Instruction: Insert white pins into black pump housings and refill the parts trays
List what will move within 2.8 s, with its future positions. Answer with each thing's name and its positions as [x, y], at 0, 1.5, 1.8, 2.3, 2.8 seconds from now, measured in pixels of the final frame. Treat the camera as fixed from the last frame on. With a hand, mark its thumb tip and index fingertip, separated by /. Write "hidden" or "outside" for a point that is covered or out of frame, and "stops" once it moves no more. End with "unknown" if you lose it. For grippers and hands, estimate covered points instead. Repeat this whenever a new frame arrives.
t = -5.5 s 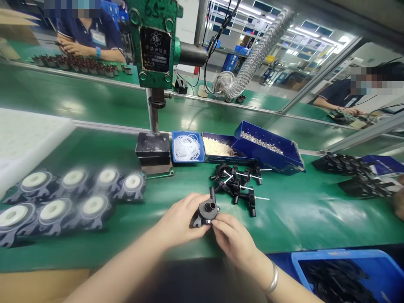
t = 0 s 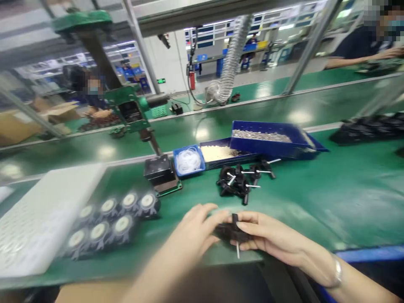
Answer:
black pump cover with white pin: [233, 231] [193, 213] [194, 215] [190, 217] [147, 151]
black pump body with white rotor: [148, 204] [180, 222] [180, 224] [180, 231] [143, 159]
press lever with red knob: [134, 34] [134, 34] [134, 34] [134, 34] outside
left hand: [196, 237]/[207, 213] [189, 244]/[172, 205] [189, 244]/[180, 216] [188, 247]/[177, 218] [143, 169]/[132, 157]
right hand: [220, 227]/[212, 225] [176, 225]/[182, 218] [176, 224]/[184, 221] [174, 219]/[180, 210] outside

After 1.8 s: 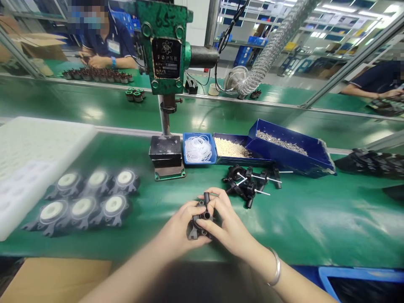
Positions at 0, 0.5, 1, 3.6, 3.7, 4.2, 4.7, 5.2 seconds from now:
black pump cover with white pin: [203, 215] [203, 215] [175, 134] [238, 221] stops
black pump body with white rotor: [198, 227] [203, 234] [174, 142] [241, 233] stops
press lever with red knob: [211, 20] [211, 20] outside hidden hidden hidden hidden hidden
left hand: [191, 242]/[188, 213] [195, 248]/[188, 215] [160, 151]/[147, 133] unknown
right hand: [185, 222]/[195, 220] [190, 219]/[196, 209] unknown

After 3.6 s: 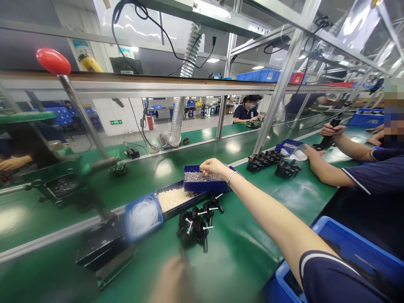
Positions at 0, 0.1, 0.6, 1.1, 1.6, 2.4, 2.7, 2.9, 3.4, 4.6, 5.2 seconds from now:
black pump cover with white pin: [189, 237] [189, 237] [189, 237] [189, 237] [189, 237] [189, 237] [189, 237] [189, 237] [187, 271] [189, 262] [192, 264]
black pump body with white rotor: [189, 243] [189, 243] [189, 243] [189, 243] [189, 243] [189, 243] [189, 243] [189, 243] [188, 284] [188, 281] [191, 281]
right hand: [181, 168]/[184, 171] [177, 169]/[182, 172] [153, 248]/[156, 250] [158, 247]/[158, 248] [179, 264]/[178, 269] [178, 274]/[174, 276] [178, 268]/[176, 272] [173, 250]/[172, 253] [159, 259]/[155, 262] outside/[159, 302] outside

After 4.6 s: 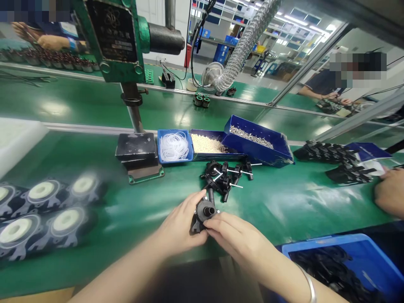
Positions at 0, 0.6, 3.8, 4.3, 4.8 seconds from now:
black pump cover with white pin: [246, 168] [246, 168] [246, 168] [246, 178] [263, 188]
left hand: [184, 233]/[188, 194] [184, 231]/[192, 202] [216, 176]/[213, 160] unknown
right hand: [200, 236]/[187, 229] [202, 243]/[188, 232] [285, 149]/[280, 149] [247, 179]/[247, 172] [260, 191]/[256, 188]

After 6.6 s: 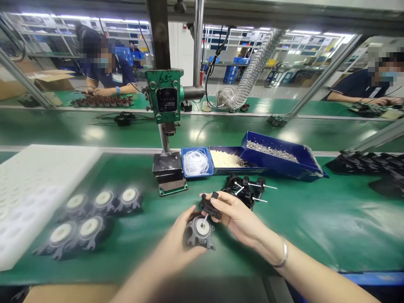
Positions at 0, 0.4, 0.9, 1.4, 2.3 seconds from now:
black pump cover with white pin: [210, 207] [204, 207] [201, 218] [202, 224] [201, 217]
black pump body with white rotor: [201, 231] [201, 227] [195, 225] [185, 220] [201, 238]
left hand: [186, 250]/[178, 210] [191, 254]/[182, 212] [185, 246]/[182, 218] [185, 247]/[185, 218] [192, 254]/[184, 221]
right hand: [196, 204]/[192, 202] [190, 202]/[187, 200] [184, 216]/[182, 212] [182, 228]/[189, 225] [182, 228]/[190, 227]

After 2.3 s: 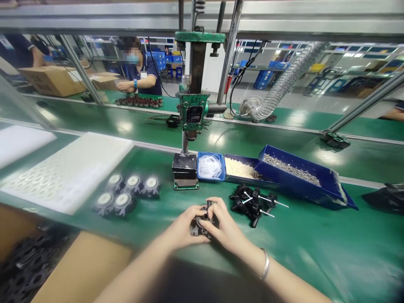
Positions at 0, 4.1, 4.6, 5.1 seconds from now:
clear plastic bag of cream parts: hidden [23, 136] outside [101, 232]
right hand: [187, 221]/[194, 222] outside outside [85, 231]/[113, 223]

